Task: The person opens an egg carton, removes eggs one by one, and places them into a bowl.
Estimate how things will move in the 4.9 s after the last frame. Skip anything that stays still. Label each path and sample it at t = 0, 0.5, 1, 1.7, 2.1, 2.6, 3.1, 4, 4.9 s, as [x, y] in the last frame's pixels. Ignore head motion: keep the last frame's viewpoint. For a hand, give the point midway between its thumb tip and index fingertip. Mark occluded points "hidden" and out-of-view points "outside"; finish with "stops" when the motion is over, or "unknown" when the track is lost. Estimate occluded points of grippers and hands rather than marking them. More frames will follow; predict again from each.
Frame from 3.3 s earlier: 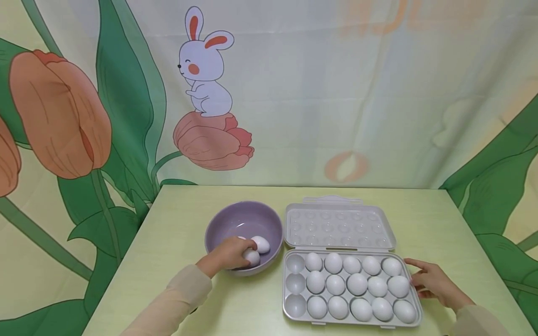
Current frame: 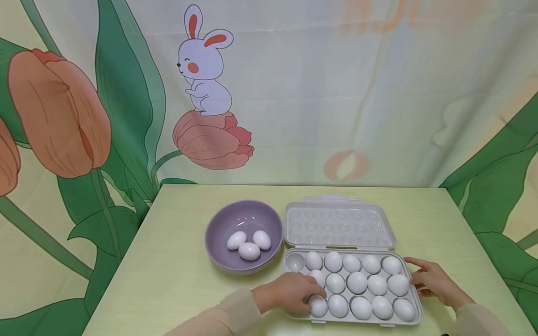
white egg: [318, 306] [319, 307] [318, 306] [299, 268] [274, 247] [248, 239] [241, 241] [239, 247] [237, 249]
left hand: [305, 287] [305, 291] [305, 290] [292, 258] [270, 241] [247, 232] [239, 234] [235, 238] [234, 240]

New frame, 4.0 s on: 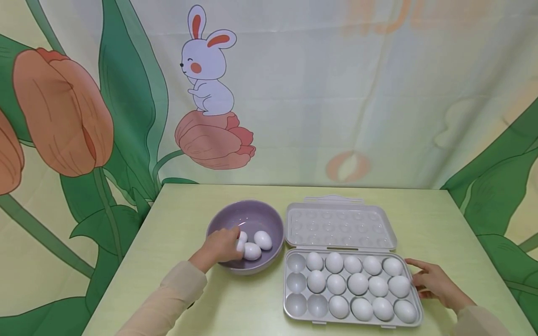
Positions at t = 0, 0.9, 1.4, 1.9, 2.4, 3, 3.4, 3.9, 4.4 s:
white egg: [240, 247] [238, 248] [238, 249] [237, 251] [236, 249] [238, 248] [239, 249] [228, 243] [228, 243]
left hand: [236, 238] [235, 240] [234, 241] [233, 243] [233, 242] [234, 240] [235, 240] [259, 229] [297, 255]

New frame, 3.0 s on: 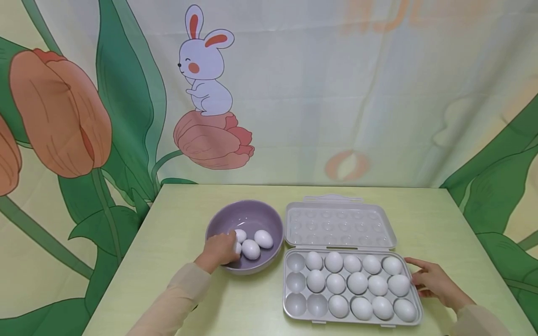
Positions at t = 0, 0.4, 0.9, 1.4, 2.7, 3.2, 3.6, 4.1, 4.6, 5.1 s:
white egg: [237, 248] [238, 249] [227, 243] stops
white egg: [315, 281] [315, 281] [315, 281] [315, 281] [316, 276] [295, 247] [264, 225] [245, 231] [238, 241] [236, 243]
left hand: [234, 241] [235, 240] [258, 229] [296, 254] [306, 265] [287, 241] [260, 222] [243, 226] [236, 233] [235, 239]

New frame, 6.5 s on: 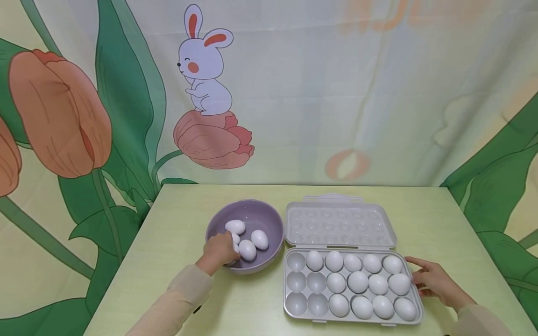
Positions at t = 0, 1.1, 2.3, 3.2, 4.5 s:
white egg: [314, 260] [314, 260] [314, 260] [315, 261] [302, 231]
left hand: [233, 240] [235, 239] [300, 242] [304, 252] [293, 226]

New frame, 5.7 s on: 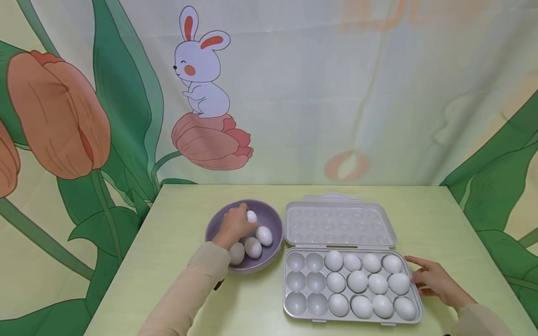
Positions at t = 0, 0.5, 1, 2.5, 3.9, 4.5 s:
white egg: [250, 218] [252, 220] [250, 226] [252, 228] [252, 229] [248, 234]
left hand: [248, 213] [248, 215] [247, 221] [248, 222] [250, 218] [286, 217]

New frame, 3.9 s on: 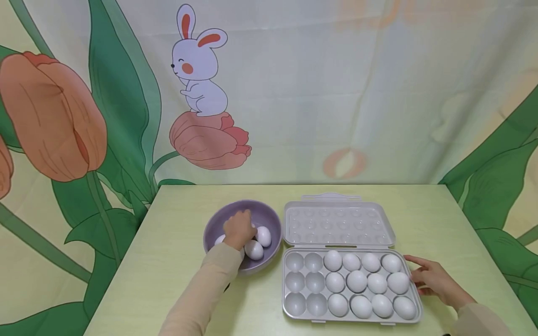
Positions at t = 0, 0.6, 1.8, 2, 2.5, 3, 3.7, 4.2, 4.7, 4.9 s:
white egg: [333, 260] [333, 260] [335, 259] [334, 259] [332, 253] [318, 237] [277, 220] [251, 223] [237, 229] [233, 234]
left hand: [249, 217] [285, 215] [321, 250] [321, 251] [320, 246] [306, 232] [271, 215] [247, 219] [233, 229] [231, 231]

